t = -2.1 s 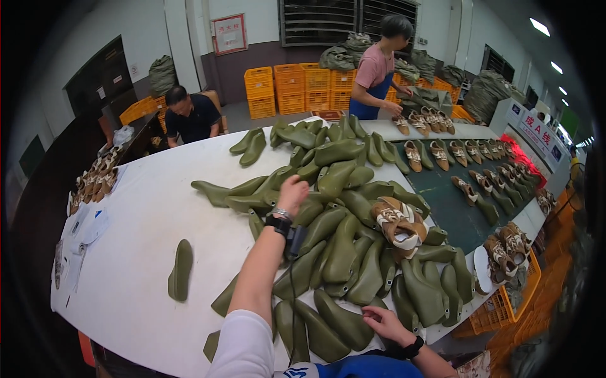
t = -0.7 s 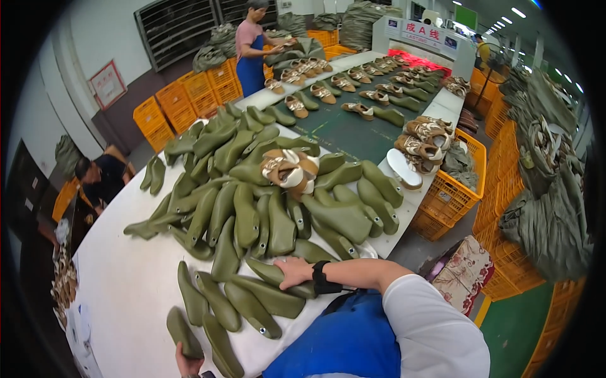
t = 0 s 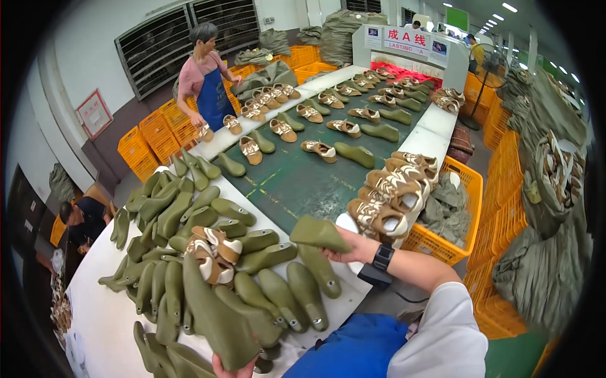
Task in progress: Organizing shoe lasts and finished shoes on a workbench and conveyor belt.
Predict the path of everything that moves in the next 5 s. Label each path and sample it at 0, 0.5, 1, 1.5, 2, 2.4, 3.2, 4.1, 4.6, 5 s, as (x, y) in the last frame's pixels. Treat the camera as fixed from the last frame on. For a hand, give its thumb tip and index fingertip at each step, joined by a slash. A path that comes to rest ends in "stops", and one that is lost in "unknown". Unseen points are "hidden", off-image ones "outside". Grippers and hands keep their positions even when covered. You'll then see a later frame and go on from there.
green shoe last: (319, 233) (325, 180) stops
green shoe last: (218, 317) (272, 257) (285, 227) (282, 207) (292, 214) (297, 204) stops
brown and white sneaker: (348, 232) (348, 232) (348, 232) (348, 232) (348, 232) (350, 242) (329, 233) (341, 227) (353, 218) (342, 218)
left hand: (213, 352)/(223, 339) (271, 301)/(276, 296) (282, 260)/(291, 256) (292, 268)/(295, 265) (289, 324)/(284, 315) (327, 309)/(317, 295) (330, 245)/(325, 235) (335, 244)/(321, 226) (356, 233)/(354, 222) (363, 236)/(358, 237)
right hand: (324, 219)/(314, 236) (331, 179)/(328, 173) (306, 192)/(300, 187) (284, 210)/(281, 195) (302, 218)/(298, 212) (363, 262)/(361, 249) (374, 270)/(366, 272) (354, 217)/(347, 203) (368, 228)/(360, 218) (367, 222)/(359, 209)

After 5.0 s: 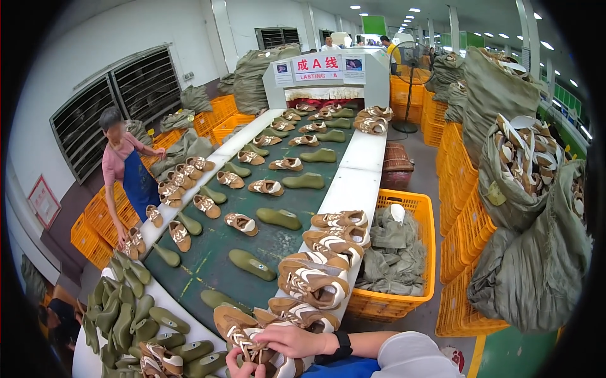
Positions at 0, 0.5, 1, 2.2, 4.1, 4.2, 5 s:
brown and white sneaker: (246, 340) (250, 339) (254, 338) (203, 256) stops
brown and white sneaker: (301, 315) (301, 315) (301, 315) (301, 315) (246, 353) (244, 353) (242, 356)
left hand: (265, 366)/(260, 366) (262, 357)/(249, 345) (265, 360)/(262, 350) outside (243, 374)/(237, 371) (243, 374)/(236, 372) outside/(259, 373)
right hand: (270, 345)/(254, 338) (269, 354)/(251, 348) (270, 346)/(259, 342) (226, 272)/(217, 266) (268, 362)/(247, 363) (268, 362)/(247, 364) (269, 343)/(256, 332)

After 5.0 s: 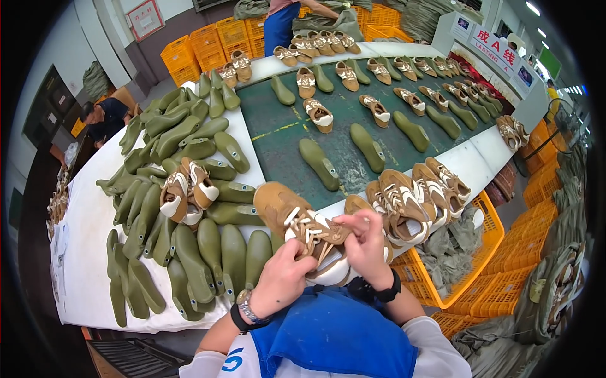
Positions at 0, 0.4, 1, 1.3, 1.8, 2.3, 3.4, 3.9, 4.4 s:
brown and white sneaker: (301, 230) (286, 222) (292, 155) (281, 126) stops
brown and white sneaker: (175, 195) (175, 195) (175, 195) (175, 195) (175, 195) (175, 195) (278, 199) (298, 248) (299, 245)
brown and white sneaker: (200, 183) (200, 183) (200, 183) (200, 183) (200, 183) (200, 183) (315, 173) (326, 241) (324, 239)
left hand: (301, 266)/(313, 259) (270, 233)/(270, 214) (256, 261)/(253, 253) (260, 261)/(258, 255) (216, 271)/(209, 264) (193, 286)/(182, 278) (275, 241)/(280, 217) (283, 258)/(279, 238) (194, 306)/(183, 298)
right hand: (346, 235)/(348, 216) (309, 265)/(305, 245) (299, 166)/(301, 156) (291, 155)/(289, 139) (280, 254)/(274, 243) (274, 256)/(270, 244) (308, 240)/(314, 231) (351, 260)/(354, 250) unknown

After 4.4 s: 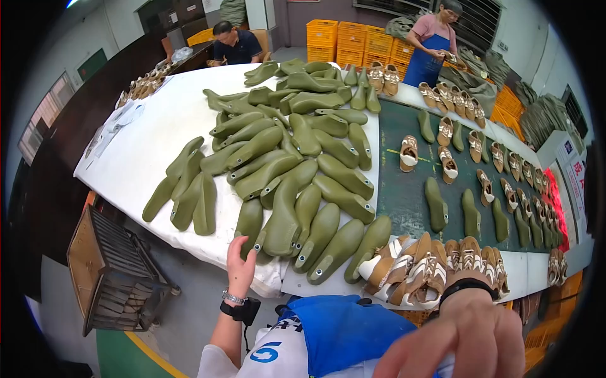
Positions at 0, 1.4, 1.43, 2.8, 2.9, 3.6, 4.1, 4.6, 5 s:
green shoe last: (205, 203) (233, 201) (239, 199) (415, 189) (413, 179) (407, 193) stops
bunch of brown and white sneakers: (383, 78) (383, 78) (383, 78) (383, 78) (383, 78) (330, 153) (314, 174) (333, 166) (427, 270)
left hand: (256, 251)/(251, 238) (212, 219)/(228, 214) (217, 220)/(234, 214) (362, 221)/(366, 209) (347, 215)/(351, 203) (331, 109)/(319, 114) (300, 129)/(315, 145) (332, 126)/(351, 131) (449, 229)/(445, 236)
right hand: outside (363, 272)/(352, 254) (361, 267)/(353, 247) (422, 194)/(423, 201) (412, 184)/(420, 189) (383, 125)/(372, 133) (339, 140)/(335, 142) (384, 154)/(383, 124) (469, 273)/(475, 254)

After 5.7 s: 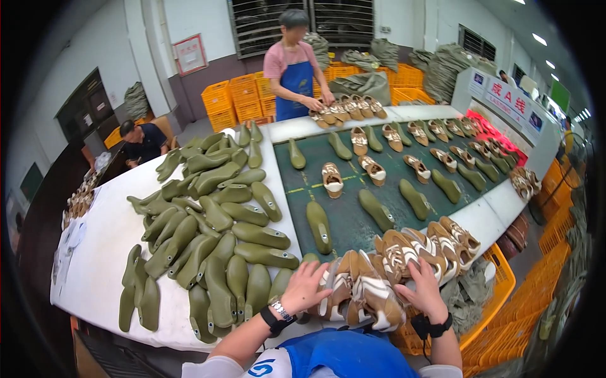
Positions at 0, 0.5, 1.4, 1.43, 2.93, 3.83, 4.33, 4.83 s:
brown and white sneaker: hidden (356, 276) (307, 254) (308, 254) (323, 266) (326, 282) (232, 289) (260, 271)
brown and white sneaker: hidden hidden (349, 309) (349, 309) hidden hidden (336, 294) (328, 286)
left hand: (330, 292)/(325, 266) (333, 297)/(326, 274) (301, 268)/(310, 256) (301, 265)/(311, 253) (307, 271)/(314, 258) (323, 295)/(328, 267) (221, 293)/(209, 276) (251, 278)/(243, 260)
right hand: (397, 289)/(411, 265) (356, 314)/(352, 296) (331, 280)/(330, 253) (331, 280)/(330, 254) (340, 282)/(334, 272) (334, 288)/(331, 271) (332, 288)/(323, 279) (273, 302)/(270, 291)

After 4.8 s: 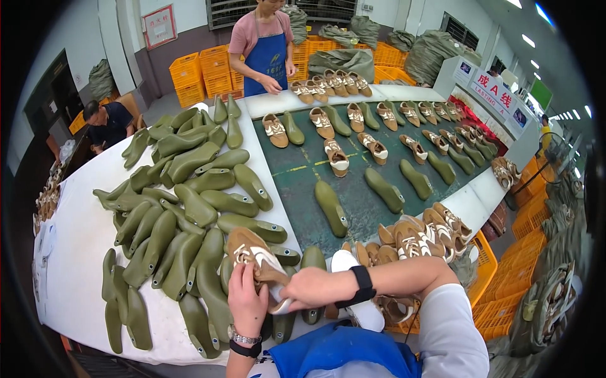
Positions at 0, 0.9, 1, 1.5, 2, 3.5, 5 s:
green shoe last: (331, 208) (330, 204) (331, 204) (324, 204) (336, 201) (358, 209) (358, 209)
brown and white sneaker: (259, 267) (298, 178) stops
brown and white sneaker: (357, 291) (357, 291) (357, 291) (357, 291) (357, 291) (335, 263) (363, 266)
left hand: (262, 285)/(250, 265) (277, 289)/(269, 273) (280, 290)/(272, 275) (289, 305)/(283, 289) (301, 311)/(297, 296) (327, 277)/(331, 267) (339, 284)/(355, 270)
right hand: (294, 310)/(287, 297) (330, 205)/(334, 195) (337, 220)/(342, 211) (336, 209)/(336, 207) (327, 221)/(322, 212) (349, 287)/(353, 257) (362, 283)/(366, 273)

